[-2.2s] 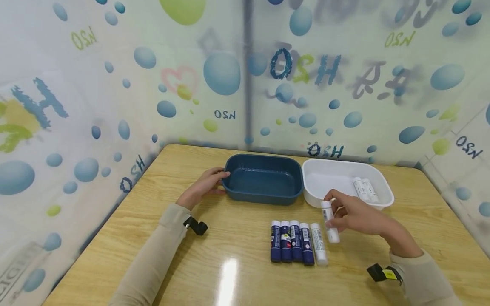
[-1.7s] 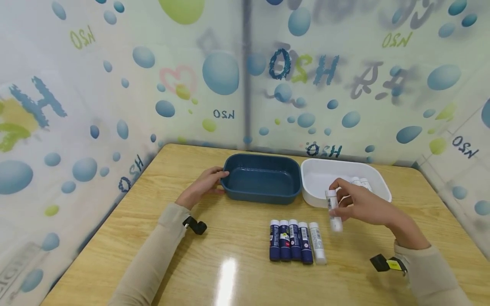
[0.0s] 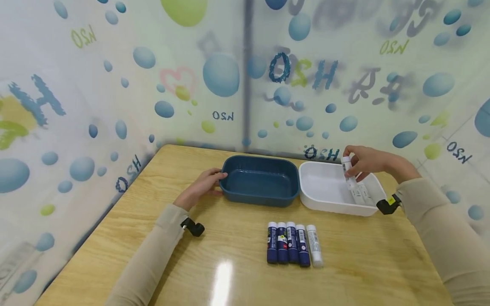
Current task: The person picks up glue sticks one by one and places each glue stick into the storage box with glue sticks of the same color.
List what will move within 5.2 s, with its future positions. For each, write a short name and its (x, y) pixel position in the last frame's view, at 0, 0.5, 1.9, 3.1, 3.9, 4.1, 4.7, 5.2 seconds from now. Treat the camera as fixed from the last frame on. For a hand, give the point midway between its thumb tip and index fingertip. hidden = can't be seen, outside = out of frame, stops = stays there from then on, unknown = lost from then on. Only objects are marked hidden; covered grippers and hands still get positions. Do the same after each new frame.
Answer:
white glue stick: (349, 173) (346, 175) (346, 188) stops
right hand: (338, 169) (337, 170) (337, 180) (336, 185) (342, 179) (341, 177) (322, 187) (317, 208)

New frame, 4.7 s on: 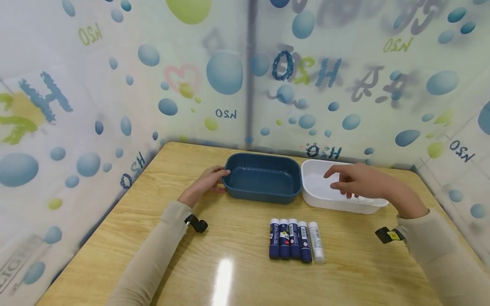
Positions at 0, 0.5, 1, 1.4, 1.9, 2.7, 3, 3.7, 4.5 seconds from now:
right hand: (324, 184) (319, 205) (314, 215) (314, 217) (310, 226) (308, 232) (309, 233) (312, 233) (315, 234)

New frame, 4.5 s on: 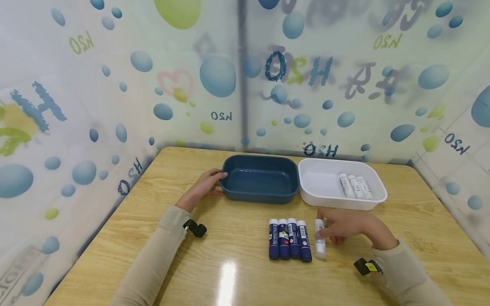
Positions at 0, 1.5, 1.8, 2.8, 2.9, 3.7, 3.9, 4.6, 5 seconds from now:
white glue stick: (320, 239) (320, 228) (319, 224) (322, 217) (323, 215) (325, 199) (329, 190) (336, 171) (337, 169)
right hand: (313, 233) (308, 221) (307, 218) (311, 209) (313, 208) (315, 192) (318, 184) (325, 165) (326, 163)

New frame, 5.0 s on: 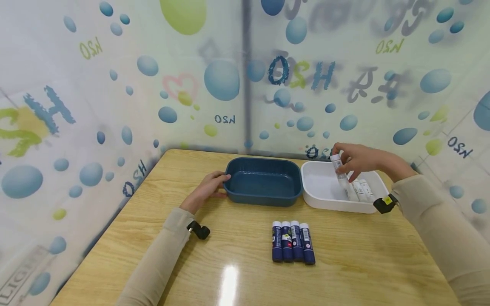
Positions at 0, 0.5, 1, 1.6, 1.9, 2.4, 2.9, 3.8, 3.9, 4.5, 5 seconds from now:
white glue stick: (340, 172) (341, 178) (342, 179) (342, 182) (341, 184) (341, 187) (342, 187) hidden hidden (342, 186) (342, 186)
right hand: (329, 165) (331, 172) (332, 174) (332, 177) (331, 178) (331, 181) (328, 181) (329, 182) (327, 187) (307, 210) (302, 215)

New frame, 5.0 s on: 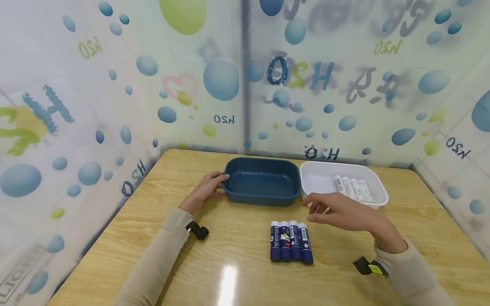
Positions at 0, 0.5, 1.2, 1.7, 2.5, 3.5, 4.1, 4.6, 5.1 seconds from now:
right hand: (301, 214) (301, 224) (300, 238) (298, 237) (298, 236) stops

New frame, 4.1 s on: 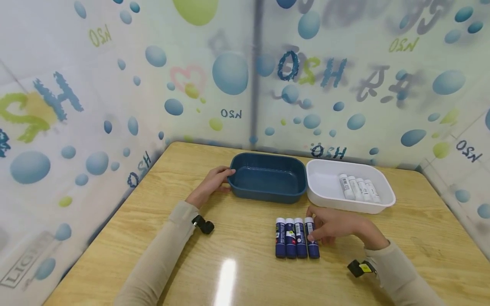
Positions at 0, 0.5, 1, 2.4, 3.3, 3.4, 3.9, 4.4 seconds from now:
dark blue glue stick: (312, 238) (311, 238) (311, 238) (310, 229) (308, 209) (306, 206) (305, 186) (303, 171)
right hand: (303, 231) (302, 231) (302, 231) (301, 221) (300, 201) (299, 197) (297, 179) (296, 165)

